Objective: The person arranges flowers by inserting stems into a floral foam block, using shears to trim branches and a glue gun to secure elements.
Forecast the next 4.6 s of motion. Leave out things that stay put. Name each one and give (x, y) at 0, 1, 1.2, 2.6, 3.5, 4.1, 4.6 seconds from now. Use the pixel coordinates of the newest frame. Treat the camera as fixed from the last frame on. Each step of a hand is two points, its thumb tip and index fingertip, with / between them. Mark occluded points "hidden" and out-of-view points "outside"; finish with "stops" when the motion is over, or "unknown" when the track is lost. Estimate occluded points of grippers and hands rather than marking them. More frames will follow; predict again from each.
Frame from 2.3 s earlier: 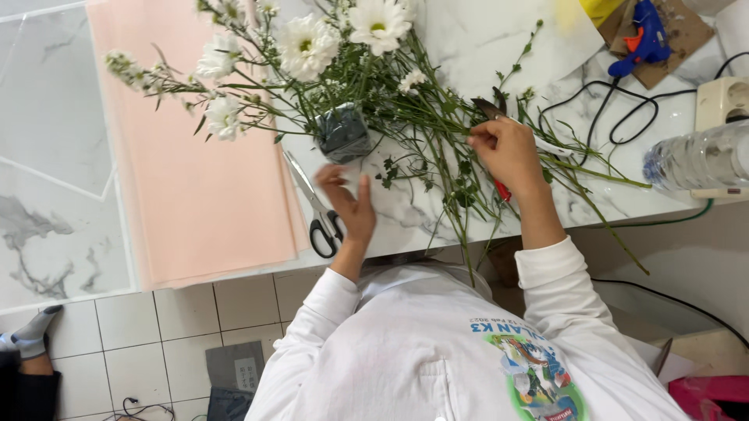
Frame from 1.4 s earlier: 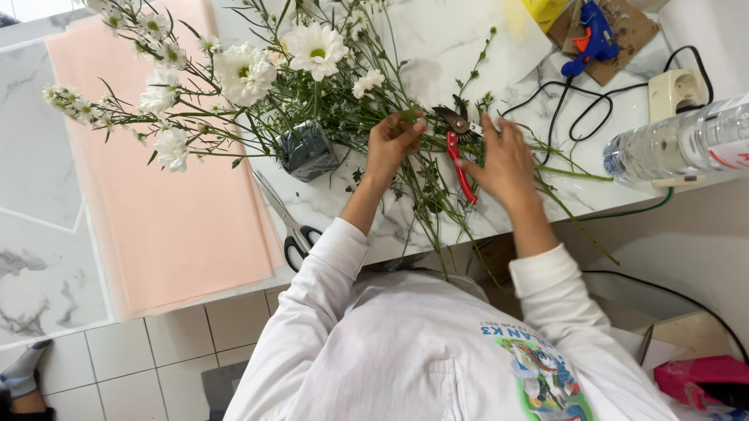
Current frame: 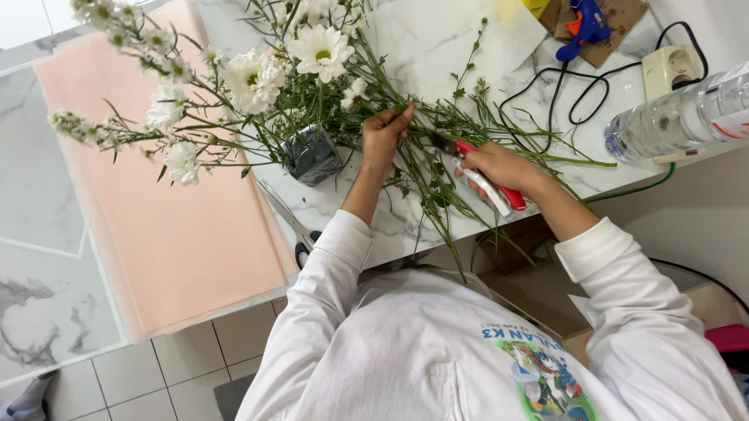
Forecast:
red and white pruning shears: (474, 167) (453, 171) stops
small white flower sprig: (372, 103) (402, 98) (390, 105) hidden hidden hidden hidden
branched white daisy spray: hidden (435, 108) (420, 54) (455, 44) (430, 57) (429, 74) (409, 86)
left hand: (408, 109)/(412, 104) (435, 122)/(440, 128) (432, 120)/(436, 126) (415, 124)/(419, 112) (430, 123)/(407, 94) (411, 126)/(414, 96) (404, 122)/(401, 106)
right hand: (459, 164)/(469, 184) (425, 112)/(420, 112) (429, 96)/(428, 101) (442, 93)/(433, 102) (417, 129)/(412, 140) (422, 137)/(416, 139) (401, 152)/(398, 149)

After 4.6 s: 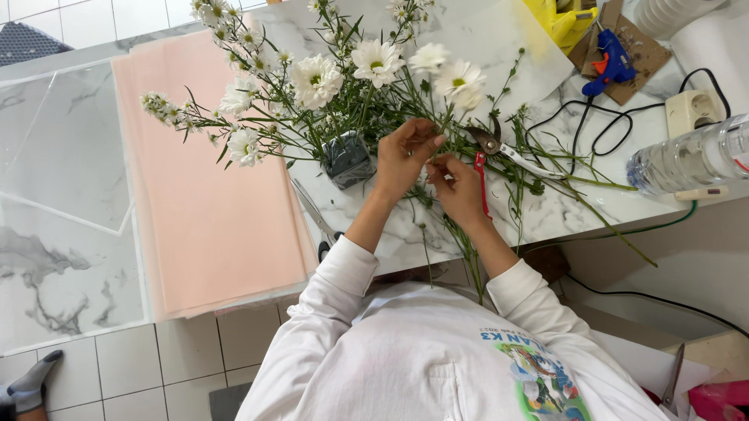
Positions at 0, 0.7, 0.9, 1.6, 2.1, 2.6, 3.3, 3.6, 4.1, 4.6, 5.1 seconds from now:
red and white pruning shears: (493, 156) (493, 156) (486, 155) (495, 151) (508, 136) (536, 118) (500, 151) (491, 152) (498, 178) (496, 151) (496, 151)
branched white daisy spray: (445, 105) (444, 88) (441, 66) (429, 62) (416, 67) (413, 59) (395, 43) (399, 47) (503, 80) (431, 108) (415, 82)
left hand: (438, 136)/(436, 121) (437, 126)/(441, 120) (444, 109)/(440, 101) (443, 94)/(439, 91) (430, 97)/(430, 92) (428, 88)/(426, 86) (406, 56)/(418, 60) (417, 69)/(424, 74) (481, 121)/(485, 110) (411, 178)/(395, 153) (367, 171)/(329, 133)
right hand: (430, 166)/(428, 162) (459, 171)/(498, 129) (469, 177)/(511, 130) (465, 195)/(499, 138) (474, 168)/(522, 135) (507, 133)/(542, 105) (493, 142)/(467, 146) (480, 140)/(463, 151) (479, 151)/(506, 131) (409, 166)/(409, 170) (358, 133)/(355, 138)

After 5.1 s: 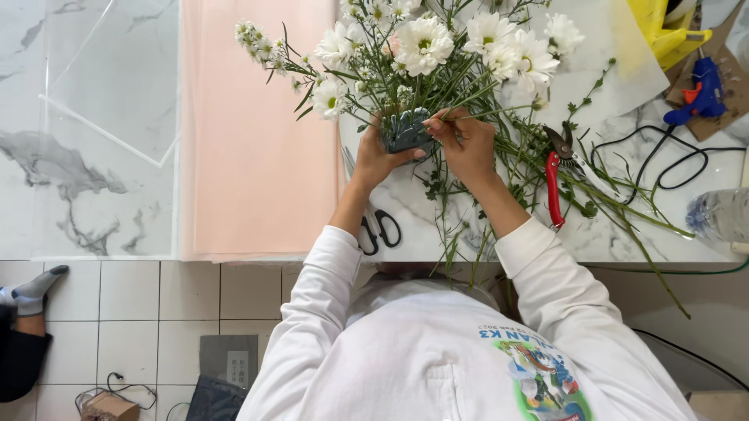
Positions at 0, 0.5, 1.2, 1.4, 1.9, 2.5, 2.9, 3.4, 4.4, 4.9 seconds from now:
branched white daisy spray: (515, 72) (506, 58) (517, 57) (512, 63) (503, 100) (499, 78) (501, 76) (499, 70) (485, 66) (484, 71)
right hand: (438, 115)/(433, 119) (436, 111)/(431, 116) (445, 104)/(439, 111) (447, 108)/(440, 124) (428, 122)/(427, 121) (423, 117)/(428, 121) (425, 113)/(428, 121) (433, 113)/(436, 117) (428, 117)/(431, 124) (434, 114)/(437, 122)

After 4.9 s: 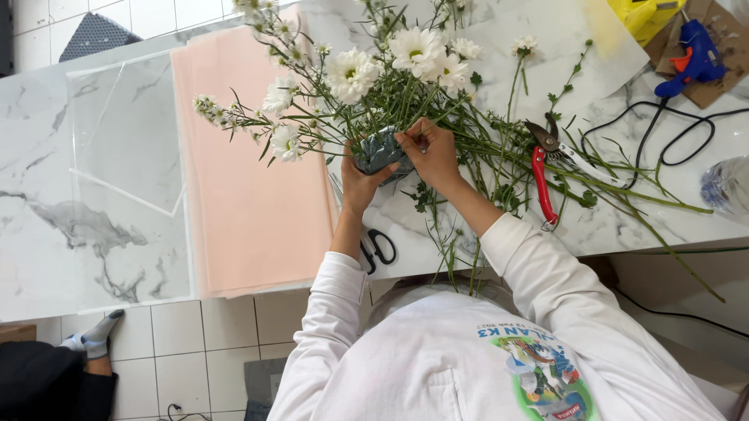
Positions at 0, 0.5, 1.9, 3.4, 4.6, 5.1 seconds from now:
red and white pruning shears: (550, 154) (550, 154) (550, 154) (558, 152) (579, 114) (579, 114)
long stem with small white bloom: (514, 91) (514, 91) (552, 127) (608, 59) stops
white daisy stem with bud: hidden hidden hidden hidden (472, 41) (522, 72)
left hand: (404, 166)/(374, 143) (398, 166)/(367, 136) (517, 190)/(520, 174) (489, 148)/(496, 148) (487, 182)/(488, 169) (498, 145)/(502, 125)
right hand: (403, 131)/(408, 138) (405, 149)/(406, 136) (535, 166)/(533, 156) (549, 186)/(559, 134) (517, 87)/(513, 90) (547, 146)/(542, 149)

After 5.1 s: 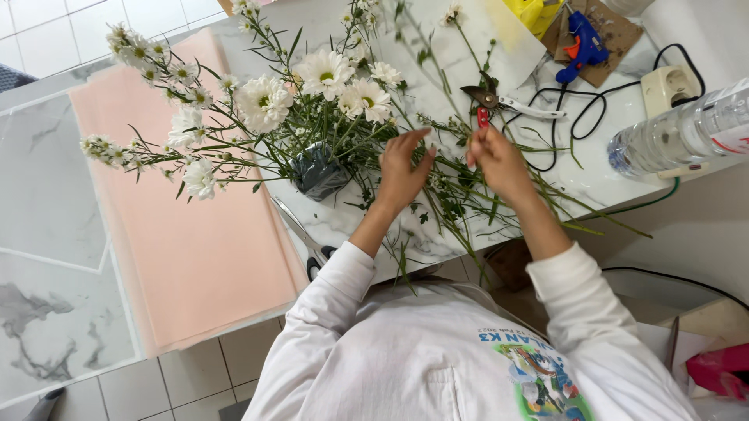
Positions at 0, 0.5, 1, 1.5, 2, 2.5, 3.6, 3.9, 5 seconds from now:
red and white pruning shears: (494, 110) (494, 110) (494, 110) (494, 110) (494, 110) (494, 116) (475, 159) (475, 158) (465, 143)
white daisy stem with bud: (439, 76) (423, 101) (435, 123) (426, 111) (408, 99) (419, 115) (394, 95) (390, 95) (527, 82)
short-stemmed white daisy: hidden (411, 49) (464, 97) (582, 118) (556, 69) (490, 112) stops
left hand: (429, 147)/(429, 128) (454, 141)/(452, 135) (472, 186)/(471, 176) (450, 144)/(465, 157) (432, 132)/(449, 140) (468, 163)/(460, 175) (426, 103)/(422, 119) (428, 102)/(427, 119) (447, 173)/(441, 178)
right hand: (474, 142)/(469, 146) (483, 203)/(483, 200) (472, 166)/(470, 162) (501, 172)/(503, 174) (541, 149)/(538, 142) (489, 155)/(518, 98) (487, 187)/(495, 146) (495, 186)/(497, 152) (473, 132)/(470, 135)

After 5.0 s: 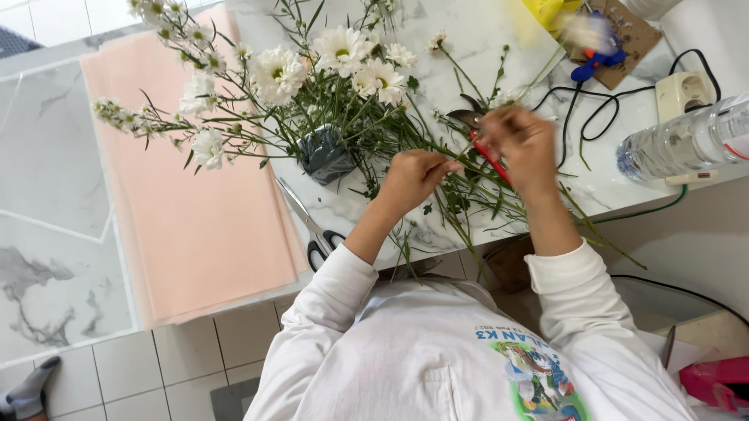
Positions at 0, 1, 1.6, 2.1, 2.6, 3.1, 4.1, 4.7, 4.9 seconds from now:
white daisy stem with bud: (545, 72) (508, 104) (377, 119) (265, 94) (263, 88) (265, 90) (278, 118) (288, 110) (282, 114)
left hand: (458, 162)/(452, 167) (472, 176)/(478, 171) (337, 191)/(285, 176) (340, 165)/(302, 132) (339, 164)/(304, 133) (339, 165)/(307, 134) (339, 168)/(307, 137) (334, 165)/(311, 143) (339, 166)/(314, 144)
right hand: (488, 121)/(484, 124) (477, 152)/(482, 145) (350, 157)/(350, 160) (294, 132)/(294, 134) (296, 127)/(296, 125) (295, 128)/(299, 122) (309, 140)/(315, 145) (309, 134)/(311, 127) (311, 129)/(320, 127)

